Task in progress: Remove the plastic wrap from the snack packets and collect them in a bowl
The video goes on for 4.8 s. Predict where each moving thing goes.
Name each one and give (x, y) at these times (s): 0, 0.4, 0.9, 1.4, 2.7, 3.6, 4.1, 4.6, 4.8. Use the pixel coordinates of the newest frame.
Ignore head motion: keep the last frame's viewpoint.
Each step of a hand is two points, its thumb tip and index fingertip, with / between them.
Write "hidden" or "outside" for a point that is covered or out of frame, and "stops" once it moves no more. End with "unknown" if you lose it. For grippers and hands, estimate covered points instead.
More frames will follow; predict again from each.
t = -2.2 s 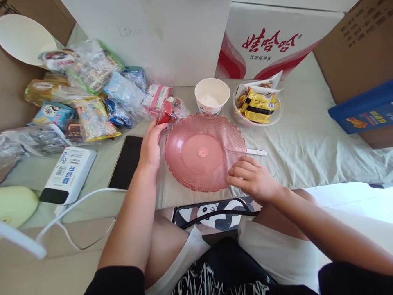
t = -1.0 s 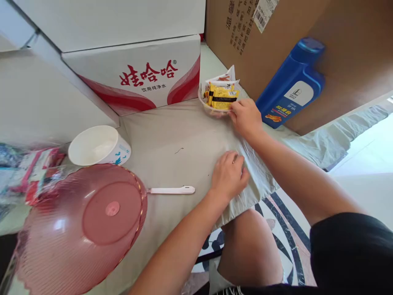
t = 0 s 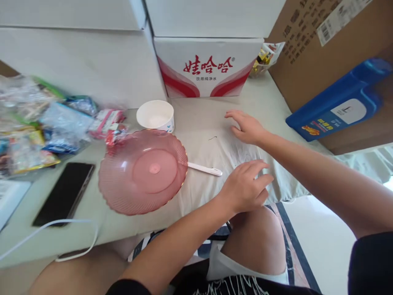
pink scalloped plastic bowl: (144, 170) (144, 170) (144, 170) (144, 170) (144, 170) (238, 124) (226, 127) (214, 120) (214, 120)
red snack packets: (114, 138) (114, 138) (114, 138) (114, 138) (114, 138) (122, 141) (122, 141) (157, 177) (168, 183)
clear plastic wrap: (120, 132) (120, 132) (120, 132) (120, 132) (120, 132) (137, 141) (138, 138) (154, 160) (172, 175)
white and blue chocolate snack packet: (2, 100) (2, 100) (2, 100) (3, 108) outside stops
left hand: (260, 182)/(269, 179) (129, 200)/(134, 195) (68, 188)/(69, 183) (60, 187)/(59, 181) (85, 180)/(86, 179) (129, 158)/(118, 144) (126, 153)/(112, 136) (144, 182)/(145, 160) (161, 189)/(163, 166)
right hand: (232, 128)/(223, 118) (170, 119)/(171, 109) (65, 126)/(52, 123) outside (91, 142)/(94, 139) (249, 157)/(264, 140) (240, 149)/(248, 140) (223, 154)/(229, 140) (176, 187)/(174, 166)

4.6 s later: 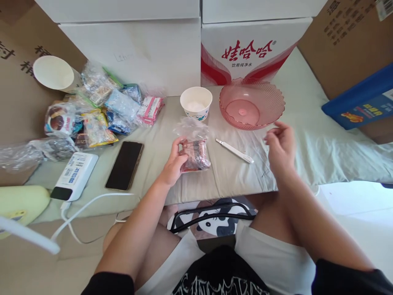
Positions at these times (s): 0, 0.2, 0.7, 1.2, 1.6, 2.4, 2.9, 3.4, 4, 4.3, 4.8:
white craft knife: (235, 151) (235, 151) (235, 151) (229, 148) (210, 144) (225, 145) (228, 141) stops
red snack packets: (195, 154) (207, 159) (201, 155) (188, 142) (194, 142) (191, 143) (192, 151) (203, 157) (211, 147) stops
clear plastic wrap: (193, 139) (211, 152) (200, 148) (191, 136) (195, 138) (194, 138) (192, 143) (186, 152) (193, 147) (190, 147) (193, 154)
left hand: (188, 156)/(185, 138) (203, 162)/(201, 145) (190, 147)/(193, 151) (188, 147)/(183, 141) (194, 152)/(194, 145) (194, 153)/(179, 133) (197, 162)/(183, 139) (174, 147)/(170, 146) (175, 144)/(170, 140) (174, 148)/(170, 141) (167, 138)/(163, 143)
right hand: (259, 135)/(263, 122) (219, 160)/(215, 143) (215, 164)/(202, 159) (230, 152)/(228, 151) (213, 154)/(210, 155) (228, 147)/(226, 145) (224, 150)/(220, 141) (229, 152)/(222, 155) (231, 159)/(229, 159) (236, 175)/(228, 180) (233, 160)/(228, 145)

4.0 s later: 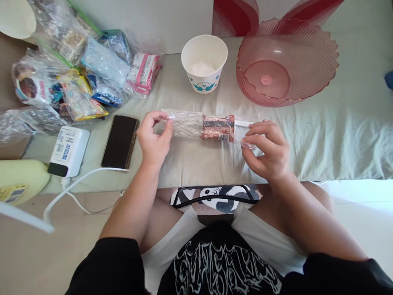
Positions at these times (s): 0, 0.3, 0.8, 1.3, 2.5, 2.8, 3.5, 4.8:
red snack packets: (218, 128) (217, 130) (216, 129) (211, 130) (275, 121) (269, 106) (258, 79) (258, 79)
clear plastic wrap: (195, 127) (192, 127) (196, 135) (206, 150) (197, 141) (193, 141) (187, 166) (209, 146)
left hand: (173, 122)/(167, 116) (171, 128)/(166, 118) (164, 113)/(159, 119) (187, 143)/(181, 135) (158, 117)/(160, 129) (159, 119)/(160, 125) (163, 167)/(187, 172) (165, 120)/(160, 142)
right hand: (243, 145)/(239, 144) (247, 165)/(236, 170) (244, 145)/(240, 126) (219, 141)/(214, 120) (284, 115)/(267, 106) unknown

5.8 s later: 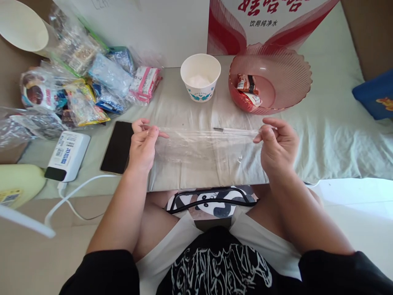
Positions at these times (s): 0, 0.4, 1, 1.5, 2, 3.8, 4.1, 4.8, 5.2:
clear plastic wrap: (209, 147) (214, 149) (214, 155) (203, 172) (204, 160) (207, 154) (208, 155) (215, 144) (229, 132)
right hand: (263, 128)/(262, 122) (252, 135)/(271, 113) (293, 127)/(297, 116) (212, 166)/(217, 163) (217, 143)/(220, 143) (217, 145)/(220, 143) (225, 134)/(221, 150) (229, 142)/(234, 141) (228, 137)/(235, 138)

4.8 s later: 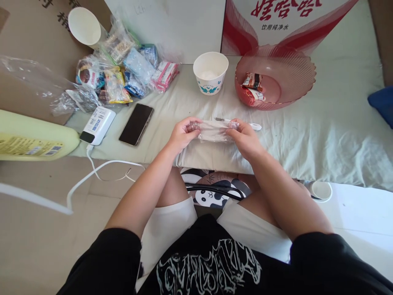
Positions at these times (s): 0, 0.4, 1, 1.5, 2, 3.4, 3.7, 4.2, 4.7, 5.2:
clear plastic wrap: (213, 130) (225, 118) (221, 122) (208, 51) hidden hidden hidden hidden hidden hidden
pink snack packets: (165, 75) (165, 75) (165, 75) (165, 75) (165, 75) (183, 98) (199, 122) (197, 127) stops
clear plastic wrap: (161, 76) (161, 76) (161, 76) (161, 76) (161, 76) (178, 91) (195, 111) (189, 121) (194, 124) (194, 120)
left hand: (200, 132)/(198, 124) (222, 123)/(219, 115) (219, 121)/(220, 124) (192, 108)/(193, 114) (194, 107)/(194, 116) (159, 102)/(156, 101) (180, 113)/(170, 104) (175, 110)/(172, 119) (187, 128)/(200, 120) (195, 129)/(200, 128)
right hand: (225, 130)/(230, 130) (223, 122)/(230, 125) (217, 126)/(227, 125) (215, 54)/(213, 51) (194, 66)/(202, 62) (188, 110)/(180, 102) (203, 135)/(190, 127) (207, 142)/(197, 125) (200, 147)/(194, 136) (194, 142)/(193, 143)

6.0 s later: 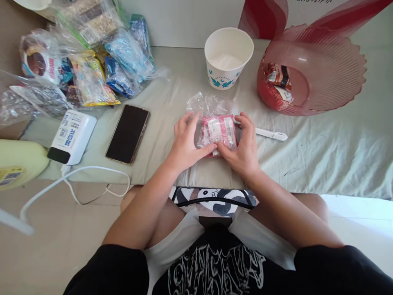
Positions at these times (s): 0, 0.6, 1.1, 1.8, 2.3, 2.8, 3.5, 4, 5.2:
white craft knife: (266, 134) (266, 134) (266, 134) (266, 134) (266, 134) (255, 129) (240, 125) (259, 123) (266, 128)
pink snack packets: (218, 134) (217, 134) (231, 142) (239, 133) (237, 134) (212, 111) (222, 109) (215, 107) (239, 146)
clear plastic wrap: (213, 121) (215, 123) (225, 140) (233, 139) (232, 135) (211, 113) (220, 111) (212, 109) (231, 160)
left hand: (213, 149)/(203, 113) (224, 142)/(212, 114) (237, 144)/(234, 139) (231, 137)/(238, 137) (241, 143)/(232, 116) (215, 118)/(200, 100) (229, 122)/(210, 101) (211, 111)/(196, 92) (206, 138)/(197, 113)
right hand: (217, 141)/(233, 116) (219, 146)/(237, 115) (230, 145)/(233, 124) (240, 137)/(229, 133) (242, 134)/(245, 124) (265, 134)/(265, 124) (249, 136)/(239, 148) (264, 132)/(259, 135) (293, 143)/(283, 129)

